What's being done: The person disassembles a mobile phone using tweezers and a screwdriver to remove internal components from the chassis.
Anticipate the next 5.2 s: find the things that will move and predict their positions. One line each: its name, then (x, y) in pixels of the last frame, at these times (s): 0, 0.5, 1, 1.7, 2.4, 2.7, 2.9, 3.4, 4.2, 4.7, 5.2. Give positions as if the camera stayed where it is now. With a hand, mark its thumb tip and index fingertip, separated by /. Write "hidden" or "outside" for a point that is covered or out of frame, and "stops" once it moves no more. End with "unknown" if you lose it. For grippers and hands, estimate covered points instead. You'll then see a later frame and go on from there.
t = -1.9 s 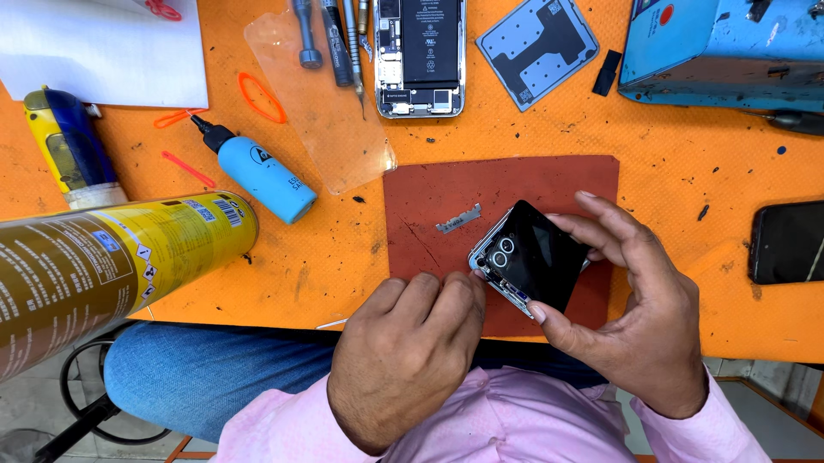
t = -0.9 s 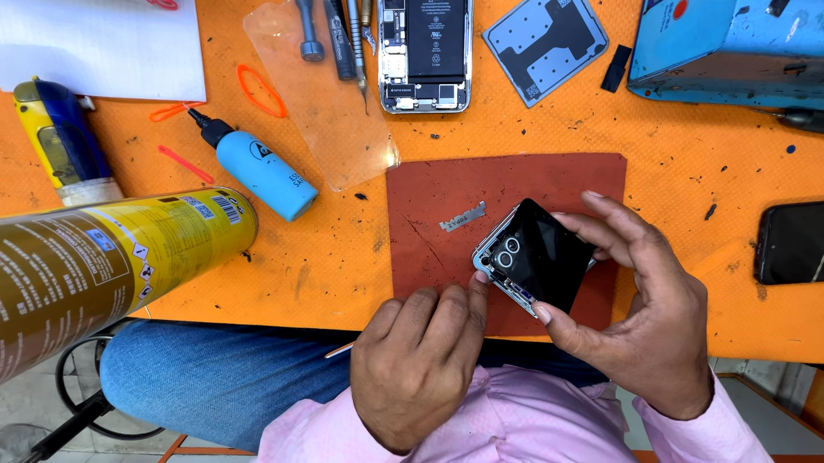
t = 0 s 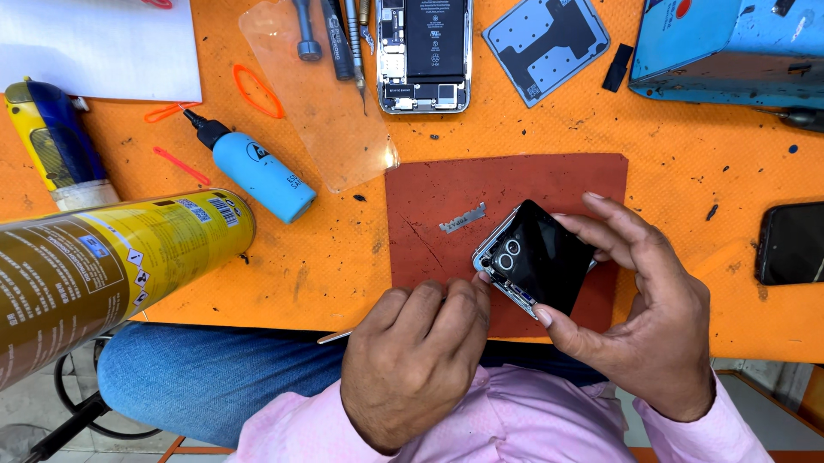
black phone cover panel with camera rings: (542, 255) (544, 254) (543, 256) (546, 256) (544, 258) (544, 258) (543, 258) (546, 258) (544, 258) (551, 274) (554, 271)
light blue flip phone chassis: (509, 279) (510, 280) (509, 280) (512, 282) (509, 282) (509, 282) (509, 282) (512, 283) (510, 283) (521, 301) (523, 306)
metal tweezers: (337, 336) (339, 331) (337, 332) (340, 333) (335, 341) (339, 351) (343, 355) (343, 357) (421, 235) hidden hidden
left hand: (470, 310)/(478, 276) (466, 325)/(480, 275) (471, 309)/(476, 280) (468, 324)/(482, 278) (472, 319)/(480, 277) (476, 312)/(478, 277) (478, 306)/(476, 280) (478, 313)/(481, 276) (399, 277)/(410, 230) (516, 307)/(595, 203) (529, 310)/(608, 190)
right hand: (536, 306)/(595, 205) (538, 306)/(597, 205) (538, 306)/(597, 208) (539, 306)/(600, 206) (539, 307)/(597, 207) (539, 307)/(598, 206) (539, 308)/(598, 206) (540, 308)/(599, 210) (539, 309)/(595, 207) (532, 305)/(609, 191) (534, 311)/(646, 193)

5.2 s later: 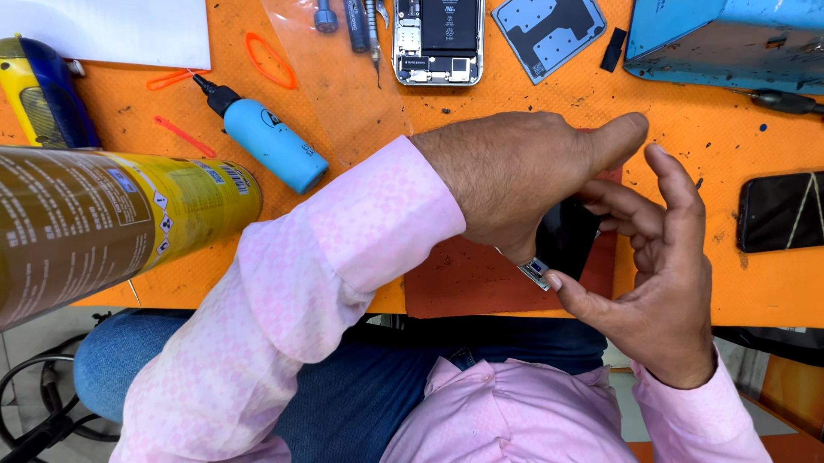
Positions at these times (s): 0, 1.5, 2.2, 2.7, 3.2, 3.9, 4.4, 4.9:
black phone cover panel with camera rings: (566, 234) (561, 243) (562, 240) (565, 239) (565, 241) (565, 240) (557, 249) (559, 253)
left hand: (542, 276)/(618, 152) (543, 298)/(512, 207) (545, 302)/(513, 205) (549, 303)/(513, 205) (548, 304)/(513, 207) (549, 301)/(514, 205) (541, 305)/(539, 197) (547, 304)/(553, 198)
right hand: (546, 276)/(653, 153) (535, 293)/(559, 302) (542, 292)/(563, 295) (542, 290)/(565, 295) (544, 291)/(564, 296) (546, 295)/(568, 302) (562, 303)/(583, 197) (550, 299)/(559, 196)

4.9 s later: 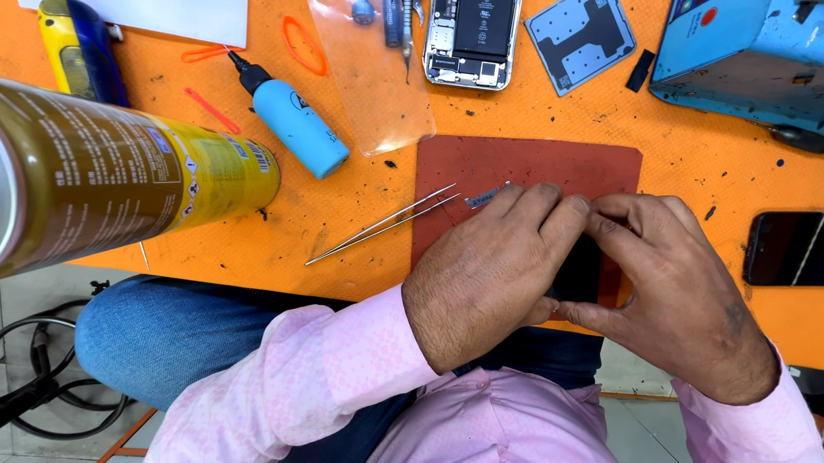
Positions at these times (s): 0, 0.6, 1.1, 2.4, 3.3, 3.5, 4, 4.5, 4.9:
black phone cover panel with camera rings: (575, 268) (558, 259) stops
metal tweezers: (384, 225) (413, 217) (431, 331) (436, 317) (444, 329) (438, 324) (445, 310) (442, 331) (446, 332)
left hand: (561, 316)/(578, 211) (382, 253)/(395, 219) (488, 341)/(491, 297) (486, 336)/(497, 289) (502, 330)/(498, 289) (497, 339)/(499, 290) (478, 333)/(497, 295) (489, 346)/(499, 302) (499, 328)/(502, 299)

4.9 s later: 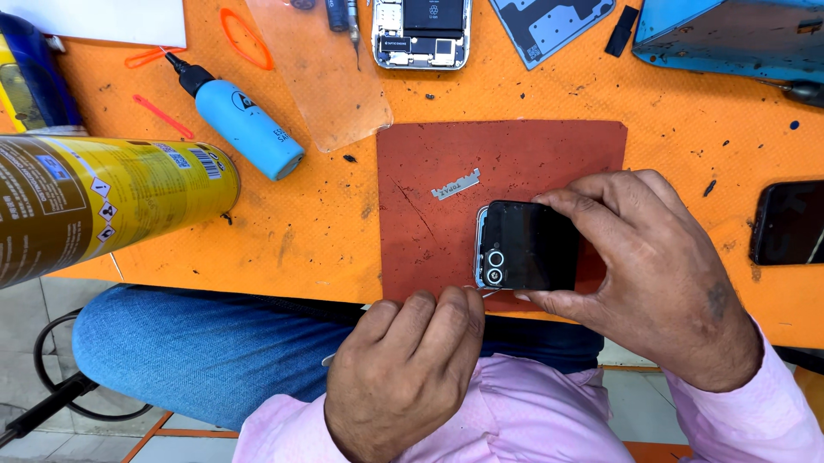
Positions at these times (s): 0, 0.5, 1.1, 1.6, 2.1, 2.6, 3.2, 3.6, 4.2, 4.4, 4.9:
metal tweezers: (412, 324) (411, 325) (412, 326) (407, 310) (409, 302) (414, 300) (410, 308) (413, 309) (419, 304) (413, 301) (358, 264)
left hand: (462, 319)/(462, 289) (474, 316)/(467, 287) (474, 315)/(470, 286) (477, 313)/(470, 286) (453, 321)/(465, 279) (451, 323)/(465, 283) (456, 322)/(468, 282) (459, 322)/(469, 282) (456, 320)/(467, 282) (435, 312)/(446, 279) (337, 281)/(325, 267)

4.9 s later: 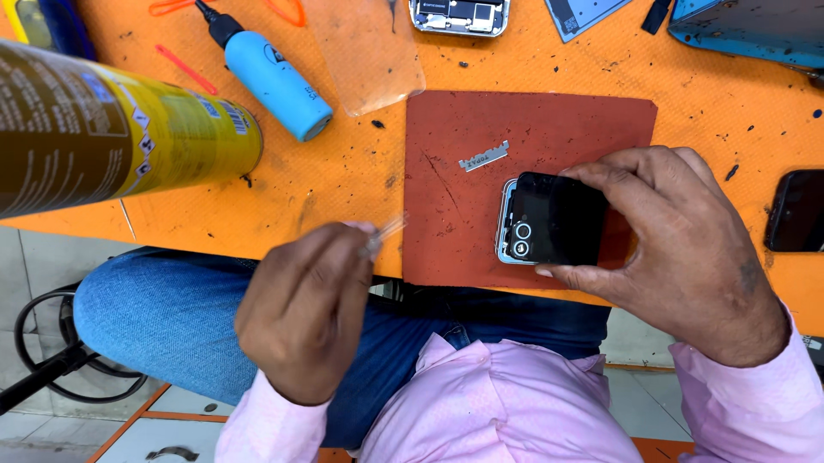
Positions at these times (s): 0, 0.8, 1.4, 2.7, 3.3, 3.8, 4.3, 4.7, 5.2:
black phone cover panel with camera rings: (558, 220) (559, 215) (560, 223) (565, 209) (572, 211) (666, 128) (661, 116) (633, 122) (633, 122)
light blue flip phone chassis: (506, 223) (506, 223) hidden hidden (557, 229) (568, 214) (568, 214) (568, 214) (554, 223)
metal tweezers: (380, 237) (321, 152) (285, 197) stops
left hand: (365, 247)/(358, 229) (357, 206)/(333, 158) (527, 271)/(566, 148) (530, 260)/(553, 147) (570, 301)/(580, 139) (523, 219)/(499, 76) (450, 233)/(435, 152) (430, 257)/(410, 198) (437, 273)/(418, 222)
right hand: (552, 273)/(578, 176) (552, 272)/(574, 169) (567, 270)/(587, 177) (555, 253)/(543, 227) (639, 233)/(662, 203) (733, 137)/(739, 101) (719, 117)/(773, 68) (605, 238)/(667, 158) (551, 267)/(579, 172)

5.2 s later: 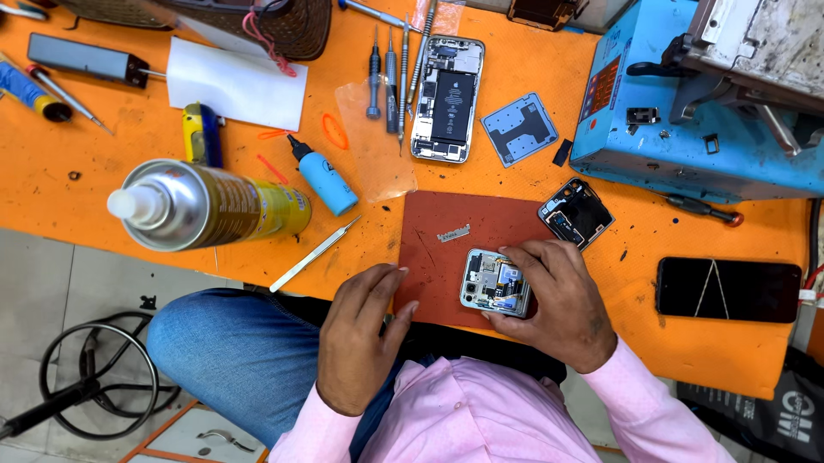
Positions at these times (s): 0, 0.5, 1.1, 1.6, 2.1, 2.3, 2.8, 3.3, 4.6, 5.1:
light blue flip phone chassis: (496, 283) (494, 301) (487, 321) (412, 298) (453, 298) (468, 301) (472, 282) (472, 275) (483, 270) (478, 277)
metal tweezers: (313, 256) (313, 256) (313, 256) (313, 256) (313, 256) (313, 256) (311, 245) (360, 197) (368, 207) (368, 207)
gray screwdriver with round end cap: (375, 76) (375, 76) (375, 76) (375, 76) (375, 76) (375, 76) (375, 76) (375, 76) (388, 185) hidden
left hand: (410, 308)/(398, 271) (483, 372)/(452, 282) (461, 372)/(486, 271) (364, 310)/(437, 255) (410, 291)/(476, 278) (424, 289)/(471, 271) (295, 269)/(280, 246) (354, 220)/(347, 199) (405, 181)/(384, 144) (410, 267)/(415, 234)
right hand: (494, 314)/(506, 248) (503, 348)/(494, 272) (473, 370)/(497, 281) (461, 357)/(477, 260) (449, 341)/(473, 246) (458, 334)/(486, 255) (460, 311)/(496, 253) (457, 306)/(498, 247) (464, 303)/(524, 242) (449, 318)/(521, 257)

